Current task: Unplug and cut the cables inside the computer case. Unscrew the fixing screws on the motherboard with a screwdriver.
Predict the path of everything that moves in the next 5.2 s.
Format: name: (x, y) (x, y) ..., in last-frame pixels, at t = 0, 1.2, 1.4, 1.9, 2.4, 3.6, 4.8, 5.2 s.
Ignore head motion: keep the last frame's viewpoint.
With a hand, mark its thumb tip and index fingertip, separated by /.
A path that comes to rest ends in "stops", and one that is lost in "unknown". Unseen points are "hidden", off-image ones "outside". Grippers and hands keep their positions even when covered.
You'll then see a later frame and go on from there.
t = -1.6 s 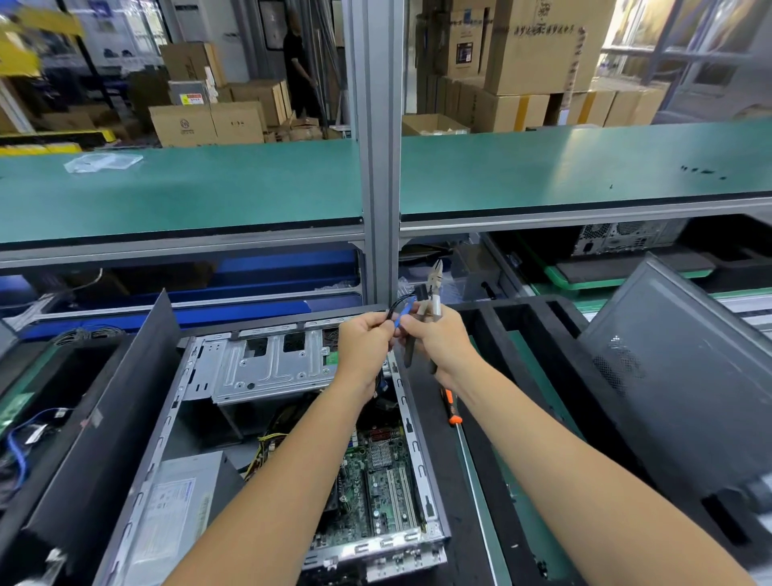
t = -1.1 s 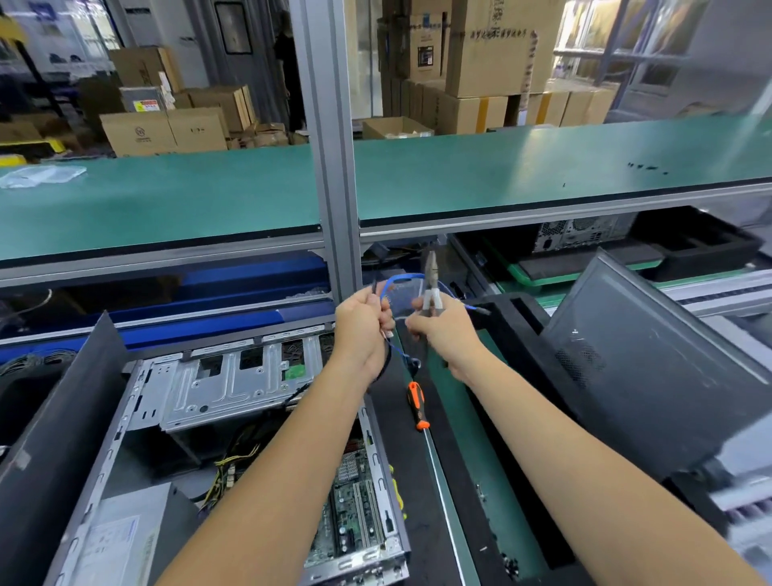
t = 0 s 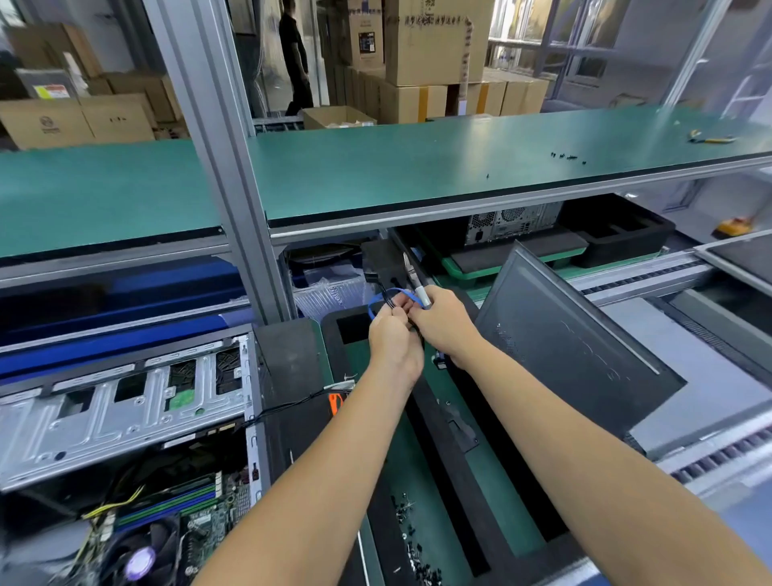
grey-handled cutting pliers: (416, 284) (296, 332) (276, 341) (367, 355) (382, 378) (332, 376) hidden (291, 428)
blue and black cable bundle: (391, 302) (314, 398) (271, 342) (412, 409) (414, 430) (385, 425) stops
left hand: (399, 310)/(413, 294) (309, 437)/(266, 479) (304, 392)/(257, 415) (386, 417)/(401, 422) (394, 429)/(401, 421) (335, 388)/(329, 381) (276, 388)/(288, 391) (223, 384)/(228, 383)
right hand: (415, 307)/(410, 310) (301, 335)/(307, 348) (288, 348)/(294, 358) (379, 371)/(387, 374) (378, 388)/(394, 400) (346, 390)/(347, 395) (309, 402)/(310, 405) (260, 360)/(256, 372)

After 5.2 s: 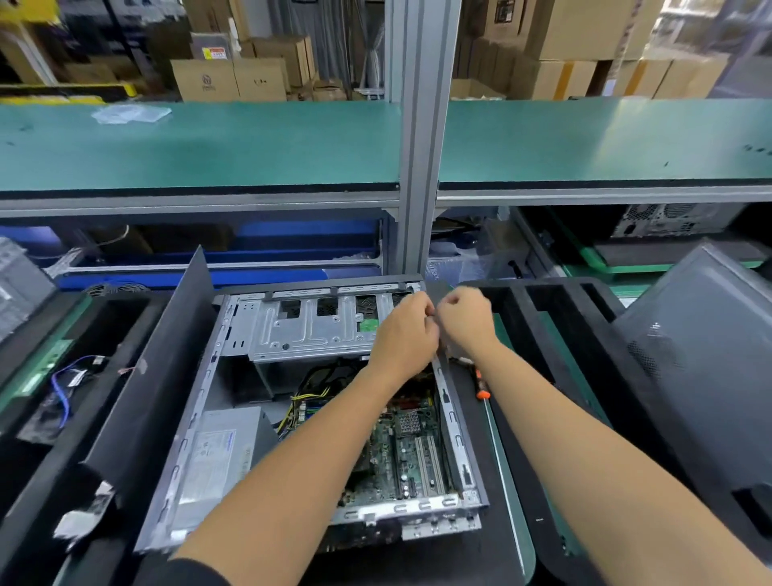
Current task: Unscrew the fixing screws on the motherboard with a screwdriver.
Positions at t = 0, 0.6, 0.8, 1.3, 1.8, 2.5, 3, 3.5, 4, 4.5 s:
yellow and black power cables: (302, 402) (337, 384) (319, 391) (314, 384) (317, 388) (338, 378) (346, 378) (350, 379) stops
left hand: (427, 315)/(430, 315) (311, 392)/(316, 403) (291, 397)/(297, 391) (295, 383)/(289, 395) (295, 389)/(290, 400) (326, 384)/(320, 380) (331, 379)/(331, 367) (333, 372)/(335, 362) (335, 381)/(334, 379) (339, 382)/(339, 374)
right hand: (448, 303)/(442, 313) (362, 386)/(365, 394) (372, 402)/(371, 410) (376, 390)/(371, 397) (380, 395)/(375, 402) (382, 397)/(379, 403) (381, 396)/(377, 401) (380, 408)/(370, 387) stops

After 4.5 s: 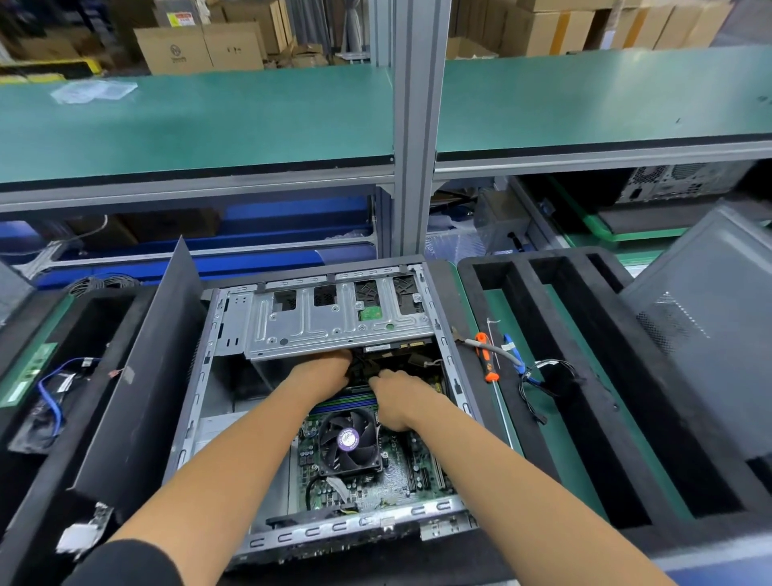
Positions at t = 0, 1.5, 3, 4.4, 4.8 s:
yellow and black power cables: (357, 370) (319, 392) (320, 402) stops
left hand: (341, 374)/(341, 365) (298, 393)/(294, 397) (289, 404)/(292, 400) (307, 405)/(296, 399) (305, 405)/(295, 400)
right hand: (386, 403)/(377, 381) (387, 388)/(391, 372) (385, 371)/(387, 377) (374, 375)/(381, 375) (375, 374)/(382, 383)

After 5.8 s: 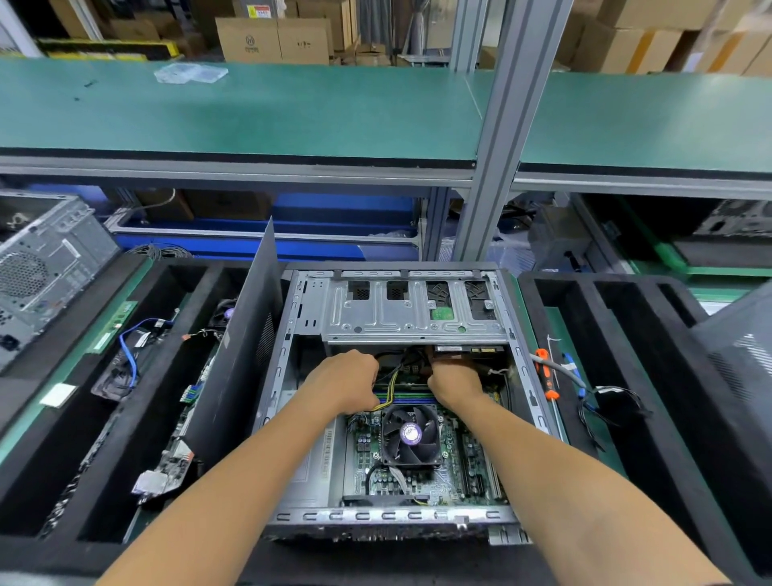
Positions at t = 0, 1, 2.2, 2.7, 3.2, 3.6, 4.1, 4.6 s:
left hand: (368, 393)/(363, 387) (384, 391)/(378, 390) (474, 398)/(467, 373) (490, 379)/(483, 373) (485, 374)/(479, 377) (485, 378)/(483, 381) (489, 382)/(488, 384) (498, 377)/(490, 385)
right hand: (438, 375)/(436, 377) (430, 393)/(432, 372) (514, 310)/(499, 308) (492, 306)/(481, 310) stops

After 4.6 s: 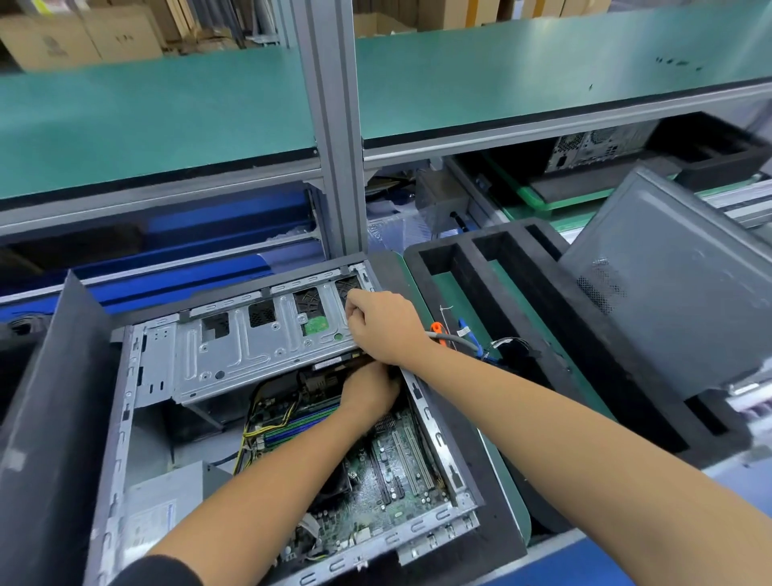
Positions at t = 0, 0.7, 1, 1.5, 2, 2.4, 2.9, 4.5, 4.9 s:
left hand: (394, 369)/(388, 381) (387, 374)/(386, 380) (385, 373)/(384, 385) (385, 374)/(390, 378) (383, 376)/(388, 377) (388, 376)/(388, 373) (386, 378)/(386, 377) (378, 371)/(371, 377) (379, 360)/(383, 358)

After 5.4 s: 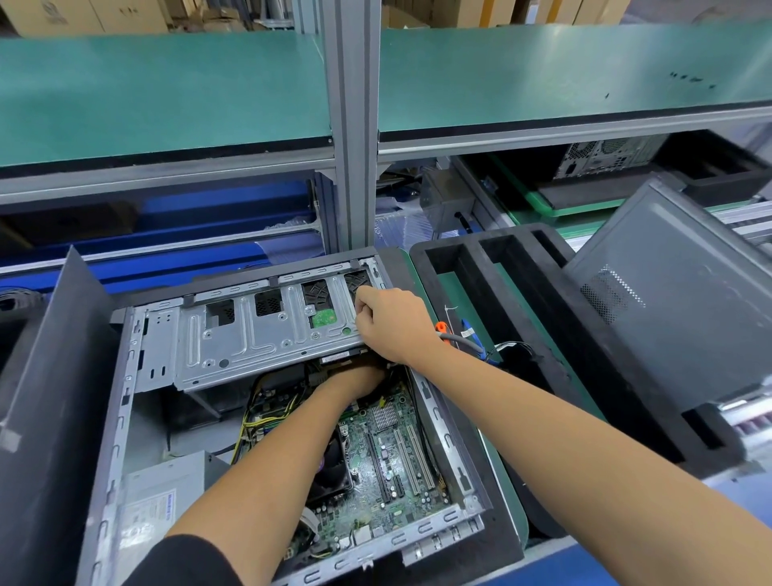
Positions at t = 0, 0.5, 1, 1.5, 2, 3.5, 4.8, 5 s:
yellow and black power cables: (263, 420) (263, 420) (263, 420) (319, 399) (292, 428) (265, 420) stops
left hand: (381, 367)/(376, 369) (368, 358)/(359, 355) (343, 386)/(347, 385) (316, 395)/(317, 404) (285, 431)/(276, 451) (380, 371)/(378, 363) (373, 400)/(367, 389) (412, 447)/(401, 434)

